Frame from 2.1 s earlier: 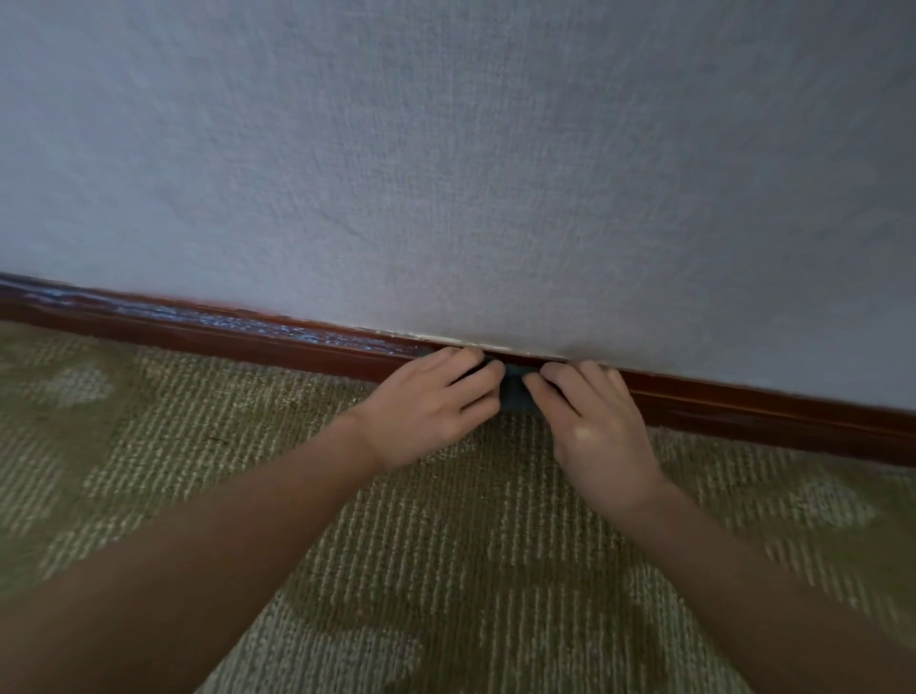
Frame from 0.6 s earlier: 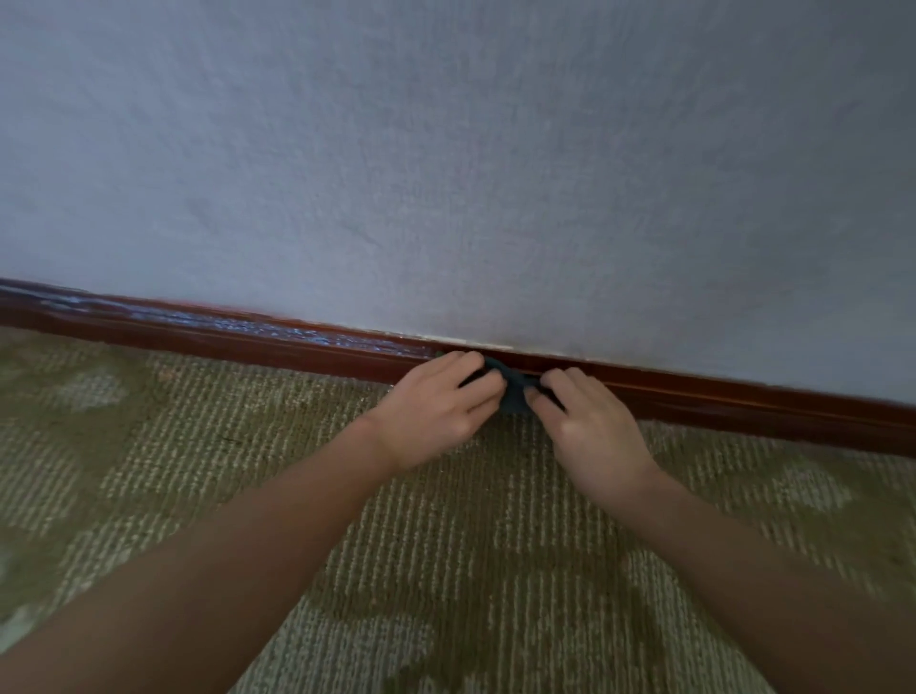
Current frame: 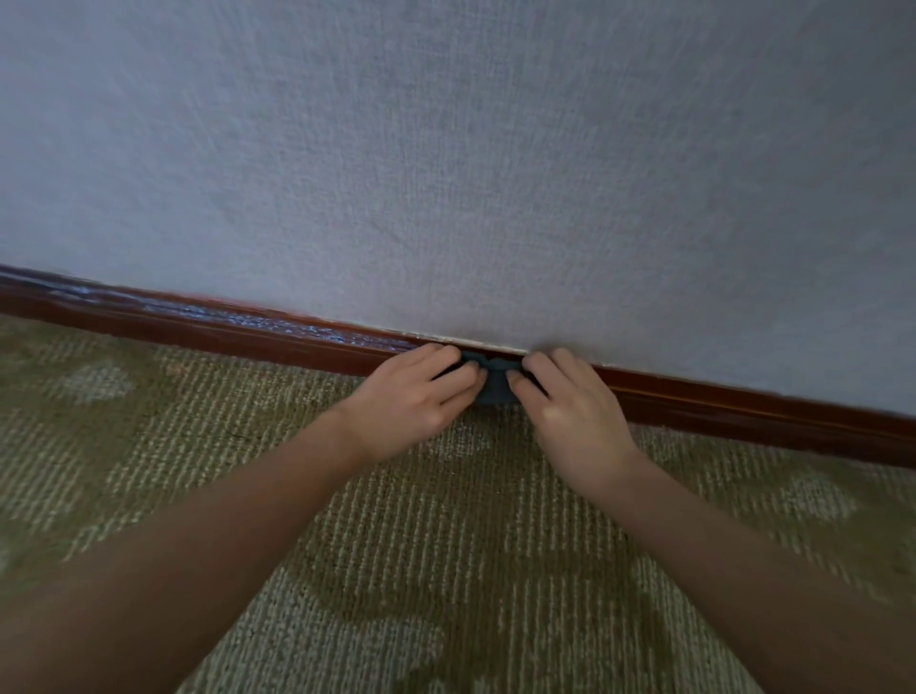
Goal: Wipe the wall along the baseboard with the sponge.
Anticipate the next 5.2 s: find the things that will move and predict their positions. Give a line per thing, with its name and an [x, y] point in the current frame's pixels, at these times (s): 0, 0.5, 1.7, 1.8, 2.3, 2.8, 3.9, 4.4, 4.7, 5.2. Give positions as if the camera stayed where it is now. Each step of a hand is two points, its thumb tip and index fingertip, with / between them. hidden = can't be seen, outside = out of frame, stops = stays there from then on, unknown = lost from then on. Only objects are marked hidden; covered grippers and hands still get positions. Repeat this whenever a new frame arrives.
dark green cleaning sponge: [495, 381] [467, 375] [468, 371] [494, 376] [469, 378] [441, 385] [372, 358] [384, 360] stops
left hand: [464, 377]/[473, 370] [438, 377]/[446, 365] [435, 369]/[444, 358] [461, 372]/[468, 369] [442, 370]/[442, 379] [401, 400]/[411, 390] [332, 357]/[340, 360] [334, 361]/[360, 351] [358, 367]/[373, 357] [348, 372]/[364, 365]
right hand: [535, 387]/[520, 376] [511, 378]/[493, 364] [524, 406]/[505, 368] [543, 397]/[525, 370] [514, 396]/[501, 382] [510, 443]/[477, 400] [435, 370]/[402, 339] [455, 388]/[417, 344] [422, 369]/[412, 362] [433, 385]/[411, 357]

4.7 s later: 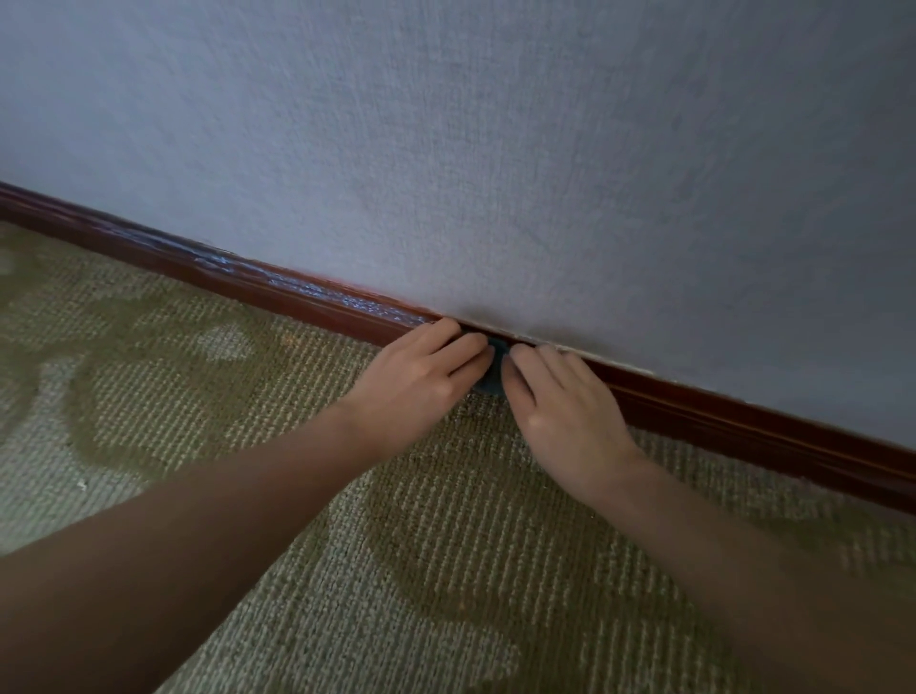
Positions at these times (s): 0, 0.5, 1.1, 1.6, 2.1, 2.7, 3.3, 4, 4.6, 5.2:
dark green cleaning sponge: [495, 368] [492, 366] [437, 349] [473, 360] [478, 362] [435, 349] [422, 347] [451, 348] [436, 372] [434, 349]
left hand: [465, 366]/[480, 356] [453, 369]/[469, 364] [403, 346]/[411, 347] [441, 352]/[451, 352] [446, 351]/[462, 342] [404, 336]/[420, 332] [384, 335]/[400, 328] [404, 341]/[421, 330] [393, 366]/[414, 351] [401, 335]/[416, 325]
right hand: [532, 378]/[519, 366] [540, 394]/[518, 361] [472, 365]/[459, 348] [515, 380]/[498, 350] [521, 379]/[504, 349] [474, 365]/[460, 340] [453, 352]/[445, 331] [507, 379]/[478, 338] [486, 402]/[461, 365] [474, 364]/[465, 345]

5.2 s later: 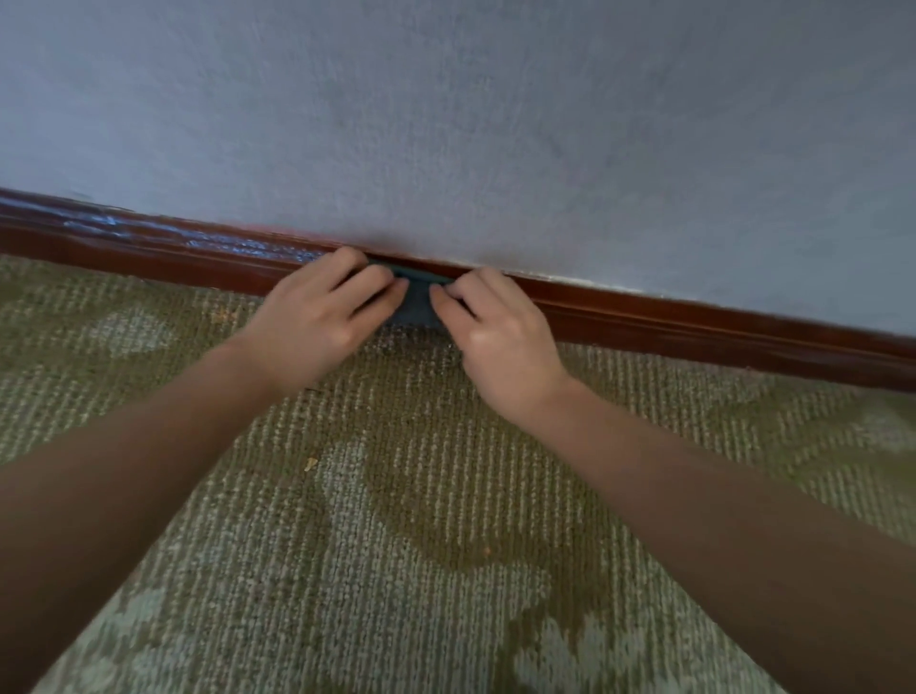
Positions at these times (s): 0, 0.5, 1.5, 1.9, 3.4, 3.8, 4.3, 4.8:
dark green cleaning sponge: [417, 299] [425, 297] [367, 288] [384, 292] [312, 300] [317, 276] [327, 278] [332, 287]
left hand: [377, 288]/[388, 275] [378, 290]/[393, 273] [322, 281]/[339, 270] [323, 296]/[349, 279] [290, 284]/[256, 280] [289, 257]/[264, 246] [305, 263]/[274, 249] [298, 273]/[276, 272]
right hand: [468, 308]/[448, 289] [474, 303]/[452, 286] [425, 298]/[403, 276] [454, 324]/[417, 282] [324, 297]/[346, 283] [333, 272]/[366, 264] [339, 269]/[362, 272] [354, 278]/[368, 271]

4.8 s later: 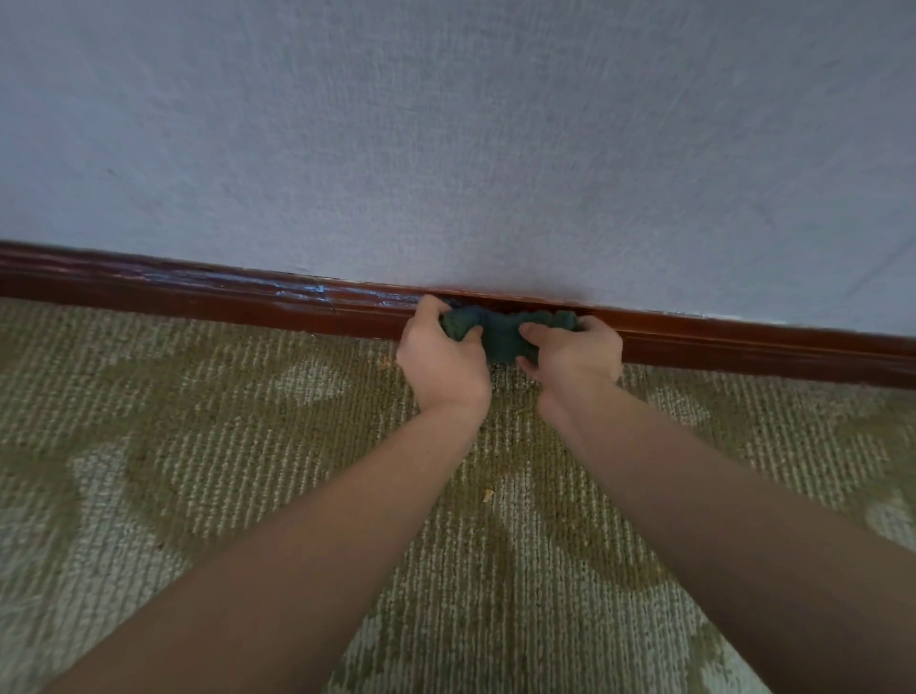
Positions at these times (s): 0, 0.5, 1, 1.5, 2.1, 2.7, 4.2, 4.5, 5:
dark green cleaning sponge: [505, 335] [502, 332] [504, 330] [500, 330] [450, 325] [441, 323] [477, 325] [449, 322] [465, 325]
left hand: [470, 323]/[460, 325] [470, 318]/[456, 313] [466, 327]/[461, 310] [462, 321]/[456, 326] [424, 307]/[404, 328] [408, 302]/[390, 322] [441, 304]/[429, 318] [418, 302]/[404, 301] [431, 305]/[420, 312]
right hand: [520, 325]/[542, 320] [518, 320]/[534, 318] [522, 315]/[538, 319] [516, 310]/[538, 325] [479, 305]/[497, 326] [466, 302]/[479, 321] [498, 312]/[518, 319] [468, 317]/[492, 323] [482, 318]/[511, 324]

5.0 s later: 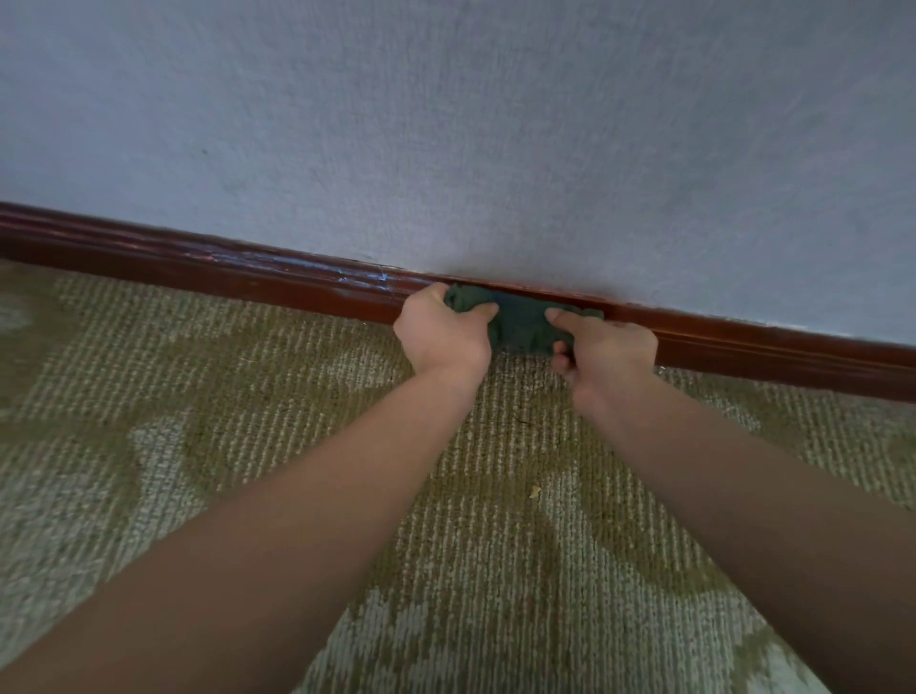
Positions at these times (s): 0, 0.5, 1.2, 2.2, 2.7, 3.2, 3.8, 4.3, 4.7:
dark green cleaning sponge: [522, 321] [482, 314] [444, 336] [432, 309] [411, 307] [375, 299] [418, 307] [392, 303] [406, 306]
left hand: [489, 299]/[480, 306] [451, 293]/[440, 292] [411, 313]/[401, 311] [405, 283]/[393, 282] [382, 283]/[371, 283] [346, 277]/[332, 272] [385, 282]/[375, 285] [360, 280]/[352, 277] [375, 284]/[363, 279]
right hand: [539, 315]/[567, 322] [500, 305]/[527, 314] [472, 329]/[495, 352] [464, 297]/[478, 309] [443, 295]/[452, 308] [405, 286]/[416, 300] [445, 300]/[472, 308] [419, 297]/[441, 304] [434, 297]/[455, 305]

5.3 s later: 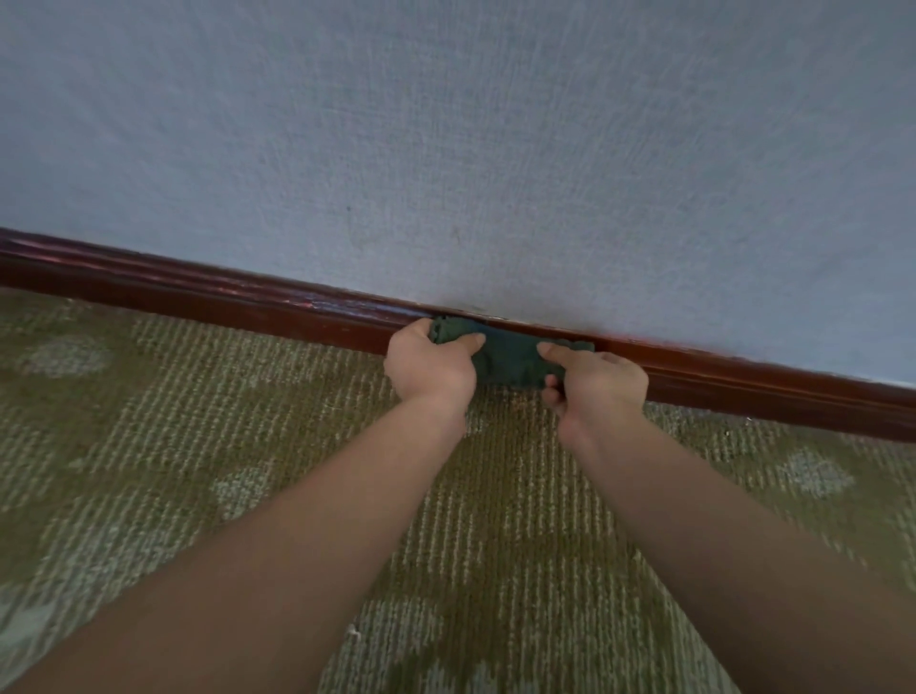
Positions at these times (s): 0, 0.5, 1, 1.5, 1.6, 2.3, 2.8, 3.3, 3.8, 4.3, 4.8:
dark green cleaning sponge: [511, 355] [522, 354] [469, 347] [448, 345] [453, 344] [447, 346] [430, 345] [437, 342] [436, 341] [439, 343] [402, 339]
left hand: [479, 330]/[471, 326] [484, 329]/[481, 330] [434, 325]/[428, 324] [414, 319]/[406, 322] [418, 317]/[411, 324] [412, 323]/[403, 327] [396, 319]/[388, 322] [400, 315]/[392, 316] [396, 316]/[386, 321] [398, 317]/[396, 325] [359, 306]/[351, 319]
right hand: [537, 349]/[566, 356] [550, 339]/[572, 354] [500, 334]/[518, 352] [479, 333]/[496, 351] [485, 332]/[504, 349] [476, 336]/[500, 348] [461, 338]/[490, 345] [462, 335]/[493, 345] [452, 335]/[483, 342] [457, 335]/[489, 348] [429, 320]/[445, 336]

